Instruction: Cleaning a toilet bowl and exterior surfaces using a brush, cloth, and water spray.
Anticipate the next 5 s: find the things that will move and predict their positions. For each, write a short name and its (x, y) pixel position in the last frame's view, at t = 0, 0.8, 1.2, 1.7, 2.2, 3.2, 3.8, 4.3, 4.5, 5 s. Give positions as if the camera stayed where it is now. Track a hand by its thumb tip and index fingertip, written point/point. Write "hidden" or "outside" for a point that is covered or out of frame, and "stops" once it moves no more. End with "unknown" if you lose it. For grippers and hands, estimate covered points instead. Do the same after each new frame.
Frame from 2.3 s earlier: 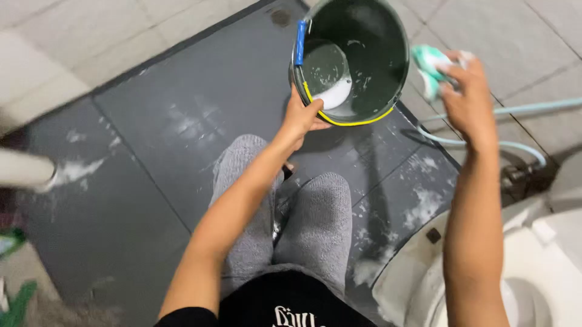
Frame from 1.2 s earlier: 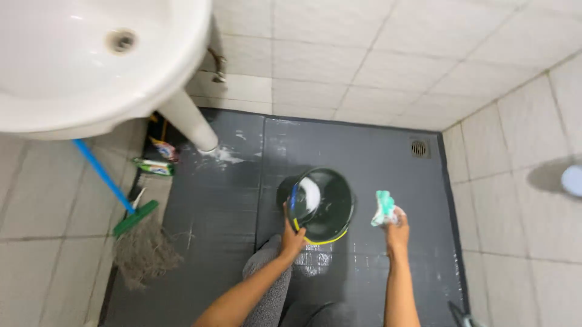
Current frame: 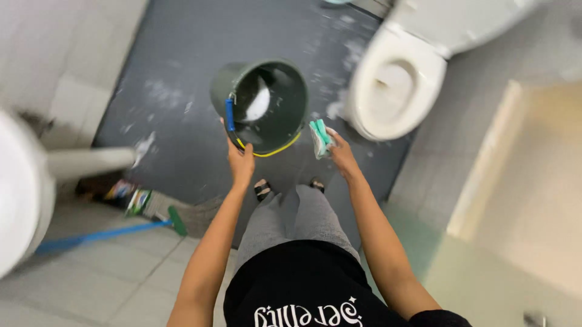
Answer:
dark green bucket with yellow handle: (261, 104) (407, 83) (406, 77) (408, 74) (383, 99) (241, 198) (219, 170) (212, 164) (208, 161) (222, 156)
green sponge: (320, 138) (412, 140) (393, 125) (401, 116) (398, 106) (240, 194) (218, 169) hidden hidden hidden
white toilet brush with dark bristles: (131, 188) (131, 188) (131, 188) (131, 188) (131, 188) (131, 188) (131, 188) (131, 188) (139, 218) (125, 199)
left hand: (249, 147)/(226, 126) (385, 112)/(394, 86) (382, 102)/(397, 81) (379, 98)/(398, 76) (371, 121)/(355, 111) (254, 217)/(249, 218) (223, 183)/(217, 187) (218, 181)/(215, 187) (213, 176)/(210, 176) (226, 175)/(219, 181)
right hand: (328, 149)/(324, 129) (415, 147)/(416, 135) (395, 129)/(397, 123) (403, 123)/(406, 115) (403, 117)/(404, 103) (206, 163)/(205, 163) (185, 155)/(186, 155) (176, 180)/(177, 175) (167, 180)/(169, 176) (145, 160)/(139, 154)

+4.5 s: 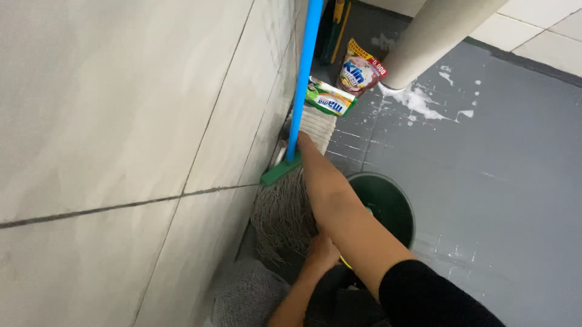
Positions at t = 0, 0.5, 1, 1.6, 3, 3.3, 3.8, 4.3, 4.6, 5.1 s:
dark green bucket with yellow handle: (371, 218) (357, 218) (374, 211) (383, 236) outside outside outside outside outside outside
green sponge: hidden hidden (376, 226) (386, 253) outside outside outside outside outside outside
white toilet brush with dark bristles: (282, 151) (327, 105) outside outside outside outside outside outside outside outside
left hand: (348, 235)/(333, 217) (330, 234)/(306, 217) (343, 223)/(339, 204) (347, 248)/(342, 243) outside outside outside outside outside outside
right hand: (278, 124)/(281, 124) (319, 92)/(325, 81) (541, 312)/(530, 316) outside outside outside outside outside outside outside

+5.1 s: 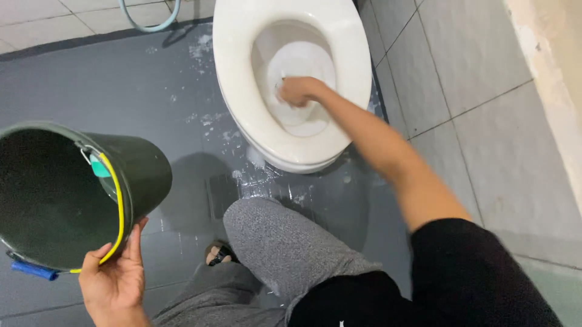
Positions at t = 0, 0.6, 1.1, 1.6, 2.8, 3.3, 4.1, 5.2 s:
dark green bucket with yellow handle: (77, 194) (61, 204) (56, 202) (60, 196) (50, 208) (58, 198) (57, 189) (66, 186)
green sponge: (100, 167) (100, 178) (98, 177) (105, 173) (100, 182) (108, 174) (109, 167) (112, 167)
white toilet brush with dark bristles: (282, 91) (269, 78) (258, 67) (282, 60) (260, 86) (264, 74) (310, 107) (251, 93)
left hand: (106, 247)/(116, 220) (100, 257)/(108, 238) (99, 251)/(107, 240) (104, 250)/(111, 241) (100, 263)/(105, 249) (105, 254)/(108, 240) (104, 248)/(106, 235) (107, 242)/(105, 232)
right hand: (300, 102)/(297, 101) (305, 95)/(305, 95) (273, 79)/(277, 78) (291, 62)/(298, 61) (265, 93)/(268, 88) (279, 92)/(276, 90) (307, 110)/(311, 103) (257, 94)/(253, 100)

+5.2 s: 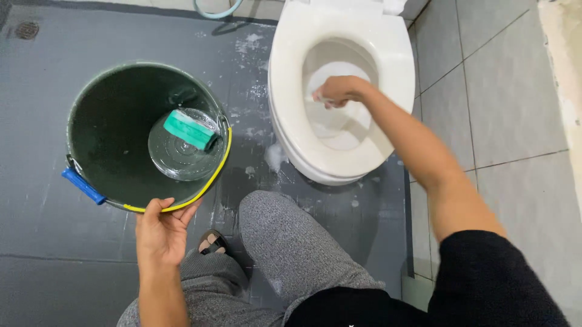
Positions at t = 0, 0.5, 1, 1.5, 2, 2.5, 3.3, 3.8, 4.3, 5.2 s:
dark green bucket with yellow handle: (147, 136) (150, 132) (142, 139) (140, 136) (134, 134) (120, 134) (127, 131) (135, 129) (131, 131) outside
green sponge: (190, 130) (194, 126) (185, 134) (181, 129) (174, 128) (161, 129) (171, 127) (174, 126) (164, 124) outside
white toilet brush with dark bristles: (316, 98) (315, 117) (341, 135) (356, 84) (369, 130) (324, 91) (333, 129) (365, 117) (370, 127) (219, 94)
left hand: (168, 200)/(165, 190) (168, 198)/(171, 186) (161, 201)/(168, 191) (165, 204)/(162, 190) (157, 202)/(154, 190) (150, 201)/(138, 184) (154, 198)/(146, 181) (157, 192)/(153, 183) (157, 191)/(151, 177) (29, 209)/(79, 180)
right hand: (323, 100)/(315, 105) (320, 115)/(315, 115) (338, 128)/(344, 132) (361, 89)/(360, 90) (378, 111)/(377, 109) (324, 90)/(324, 96) (325, 122)/(331, 126) (361, 125)/(365, 121) (373, 117)/(374, 114) (219, 96)/(205, 105)

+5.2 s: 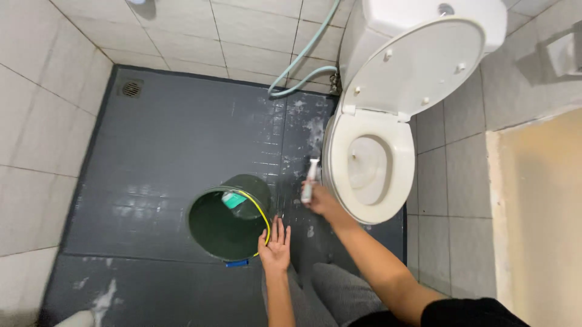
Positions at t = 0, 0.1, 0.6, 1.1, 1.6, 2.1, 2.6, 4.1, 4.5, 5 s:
dark green bucket with yellow handle: (229, 218) (215, 229) (164, 174) (197, 141) (190, 123) (170, 164) (184, 142) (184, 161) (186, 168) (175, 186)
green sponge: (234, 199) (216, 207) (172, 155) (209, 123) (197, 108) (170, 156) (187, 127) (186, 143) (191, 148) (174, 162)
white toilet brush with dark bristles: (310, 179) (293, 187) (270, 138) (292, 131) (297, 88) (254, 132) (273, 107) (271, 116) (270, 117) (236, 166)
left hand: (264, 232)/(272, 221) (255, 235)/(264, 225) (219, 200)/(231, 186) (244, 181)/(263, 175) (234, 163)/(255, 159) (215, 197)/(230, 187) (230, 171)/(241, 165) (235, 182)/(244, 174) (236, 184)/(249, 178) (229, 202)/(240, 198)
right hand: (310, 179)/(304, 183) (290, 190)/(286, 193) (244, 183)/(247, 180) (251, 185)/(249, 187) (376, 74)/(365, 77) (436, 36)/(447, 41) (421, 45)/(435, 43) (422, 35)/(439, 38) (412, 18)/(417, 29) (247, 182)/(243, 188)

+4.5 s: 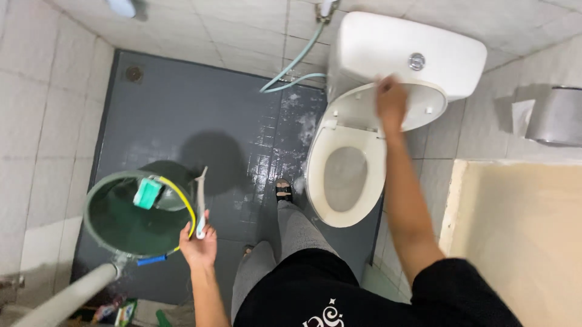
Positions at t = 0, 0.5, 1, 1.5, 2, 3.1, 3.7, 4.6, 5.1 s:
dark green bucket with yellow handle: (142, 212) (135, 221) (156, 307) outside (225, 310) (240, 295) (227, 316) (200, 235) (200, 162)
green sponge: (147, 193) (134, 201) (149, 299) outside (214, 307) (227, 290) (220, 310) (205, 231) (207, 165)
white toilet brush with dark bristles: (200, 202) (165, 246) (182, 273) (155, 272) (156, 301) (161, 301) (182, 324) hidden hidden
left hand: (187, 224)/(200, 216) (181, 236)/(191, 232) (185, 316)/(192, 305) outside (239, 317)/(244, 309) (253, 301)/(258, 297) outside/(247, 324) (206, 264)/(211, 257) (199, 195)/(202, 189)
right hand: (378, 77)/(383, 87) (203, 213)/(199, 216) (212, 240)/(217, 241) (194, 247)/(197, 242) (182, 274)/(179, 272) (188, 288)/(185, 286) (236, 239)/(239, 235) (332, 224)/(329, 222) (325, 82)/(325, 76)

